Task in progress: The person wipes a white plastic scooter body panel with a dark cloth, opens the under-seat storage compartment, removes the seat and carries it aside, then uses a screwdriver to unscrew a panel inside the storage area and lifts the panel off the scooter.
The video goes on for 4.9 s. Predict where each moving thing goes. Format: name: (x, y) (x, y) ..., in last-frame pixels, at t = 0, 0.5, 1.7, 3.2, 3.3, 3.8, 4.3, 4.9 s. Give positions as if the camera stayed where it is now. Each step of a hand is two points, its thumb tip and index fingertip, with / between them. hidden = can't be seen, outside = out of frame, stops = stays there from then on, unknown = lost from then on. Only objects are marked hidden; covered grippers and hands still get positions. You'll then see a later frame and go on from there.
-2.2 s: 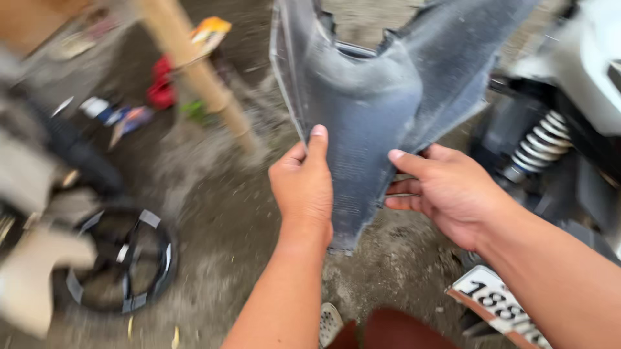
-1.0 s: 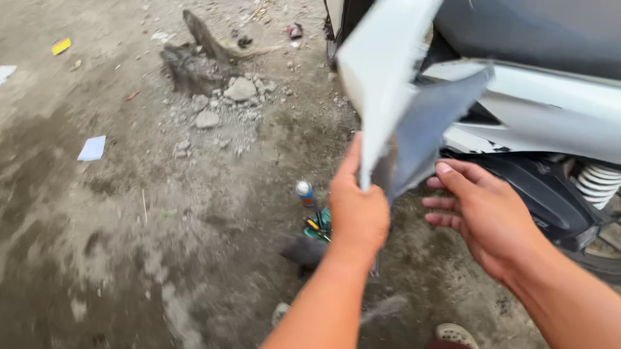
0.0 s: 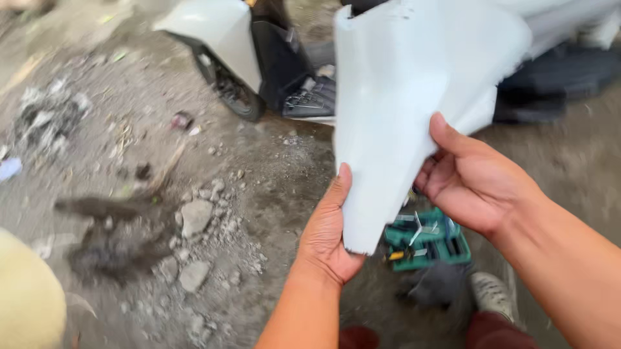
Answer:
white plastic scooter body panel: (403, 97) (344, 144) (344, 202) (375, 222) (369, 208) (378, 229) (378, 207) (373, 211)
dark gray cloth: (437, 285) (437, 285) (437, 285) (390, 184) (367, 191) (391, 170) (378, 220) (369, 227)
left hand: (343, 167)/(369, 164) (350, 195)/(350, 181) (366, 245)/(359, 229) (379, 246)/(378, 233) (376, 236)/(376, 225) (380, 267)/(377, 245) (368, 228)/(372, 229) (361, 243)/(362, 237)
right hand: (439, 117)/(415, 114) (388, 191)/(380, 185) (406, 275)/(412, 265) (388, 189)/(400, 169) (373, 212)/(378, 189) (397, 171)/(412, 173) (361, 221)/(358, 206) (349, 227)/(339, 216)

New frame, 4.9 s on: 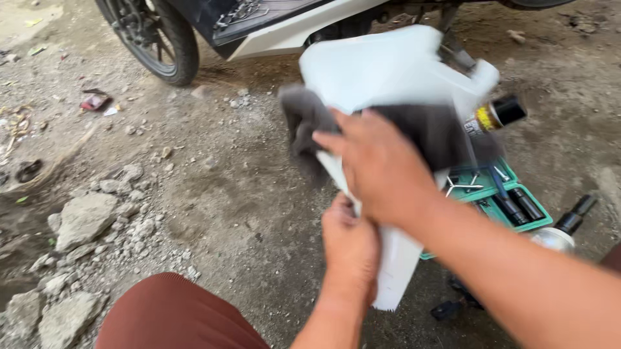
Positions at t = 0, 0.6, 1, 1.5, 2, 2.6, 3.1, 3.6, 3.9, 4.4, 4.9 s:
white plastic scooter body panel: (393, 121) (368, 120) (388, 85) (375, 138) (372, 134) (350, 99) (275, 0) outside outside hidden outside
dark gray cloth: (393, 134) (453, 78) (540, 25) (358, 162) (360, 150) (354, 159) (358, 107) hidden hidden hidden hidden
left hand: (379, 198)/(379, 190) (329, 170)/(357, 168) (364, 153)/(351, 160) (361, 195)/(370, 169) (350, 205)/(356, 172) (361, 195)/(342, 140) (326, 78)/(241, 2) unknown
right hand: (346, 159)/(320, 136) (454, 95)/(441, 83) outside (378, 180)/(366, 178) (387, 172)/(353, 151) (370, 173)/(343, 153) (301, 31)/(288, 43) unknown

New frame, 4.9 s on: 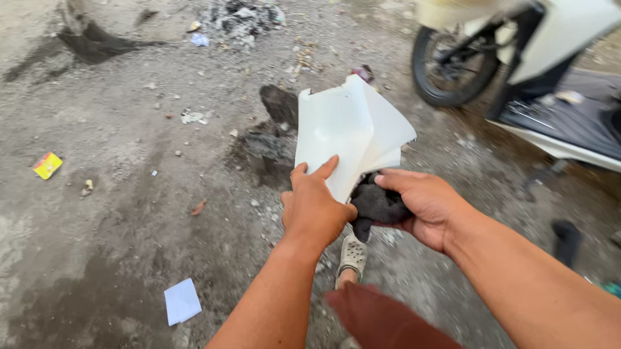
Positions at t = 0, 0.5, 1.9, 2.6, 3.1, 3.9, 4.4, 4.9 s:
white plastic scooter body panel: (344, 131) (333, 107) (301, 134) (270, 104) stops
dark gray cloth: (376, 204) (330, 140) (297, 95) (301, 138) (527, 319) outside outside outside
left hand: (353, 219)/(333, 159) (311, 143)/(304, 105) (279, 105)/(287, 117) (281, 100)/(285, 105) (520, 210)/(511, 208) outside outside outside
right hand: (383, 178)/(372, 176) (334, 135)/(339, 120) (314, 89)/(311, 94) (326, 98)/(311, 110) (574, 251)/(544, 227) outside outside outside

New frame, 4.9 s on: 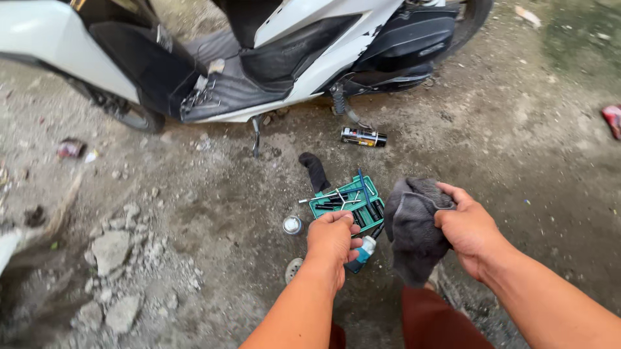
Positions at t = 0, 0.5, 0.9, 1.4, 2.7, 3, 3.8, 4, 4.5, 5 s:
dark gray cloth: (417, 225) (437, 205) (437, 228) (410, 217) hidden hidden (438, 159) hidden hidden hidden
black scooter seat: (247, 10) (247, 10) (247, 10) (247, 10) (247, 10) (247, 10) (247, 10) (247, 10) outside outside
left hand: (349, 216)/(354, 216) (390, 214)/(379, 212) (404, 206)/(396, 211) (391, 206)/(367, 199) (615, 57)/(602, 65) (589, 57)/(578, 64) (396, 19)/(396, 29) outside outside outside
right hand: (434, 219)/(433, 184) (448, 204)/(424, 181) (449, 220)/(427, 189) (460, 199)/(459, 173) outside outside outside/(461, 6) outside outside outside

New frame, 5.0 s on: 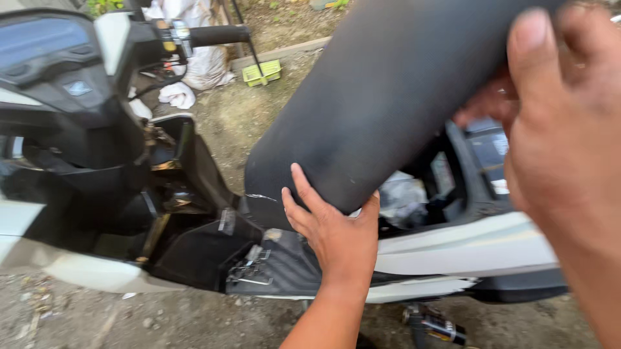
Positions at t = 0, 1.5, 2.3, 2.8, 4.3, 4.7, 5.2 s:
black scooter seat: (388, 92) (169, 127) (181, 104) stops
left hand: (376, 189)/(288, 160) (212, 206)/(215, 203) (564, 168)/(566, 160) outside outside outside (345, 11)/(337, 13)
right hand: (531, 36)/(508, 32) (395, 227)/(397, 237) outside outside outside outside outside

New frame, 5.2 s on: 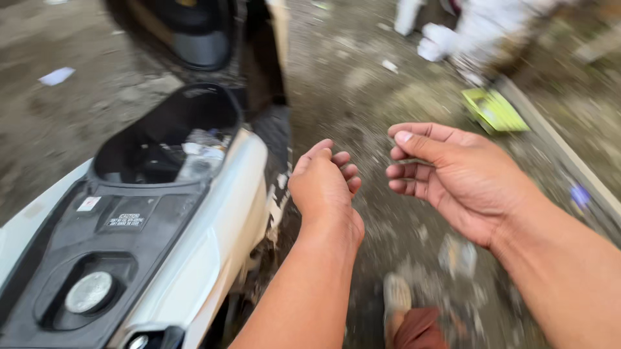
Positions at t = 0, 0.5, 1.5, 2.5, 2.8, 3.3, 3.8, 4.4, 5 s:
black scooter seat: (180, 29) (180, 29) (180, 29) (180, 29) (121, 40) (118, 43) stops
left hand: (322, 147)/(329, 137) (224, 84)/(225, 81) (182, 97)/(183, 99) (154, 126)/(146, 128) (161, 125)/(161, 133) (160, 125)/(158, 133) (161, 123)/(158, 135) (168, 130)/(167, 141) (163, 129)/(162, 139)
right hand: (406, 135)/(393, 133) (253, 44)/(249, 51) (200, 87)/(199, 94) (179, 118)/(180, 125) (165, 95)/(171, 95) (164, 85)/(164, 82) (166, 83)/(170, 83) (171, 81)/(171, 78) (169, 80)/(165, 75)

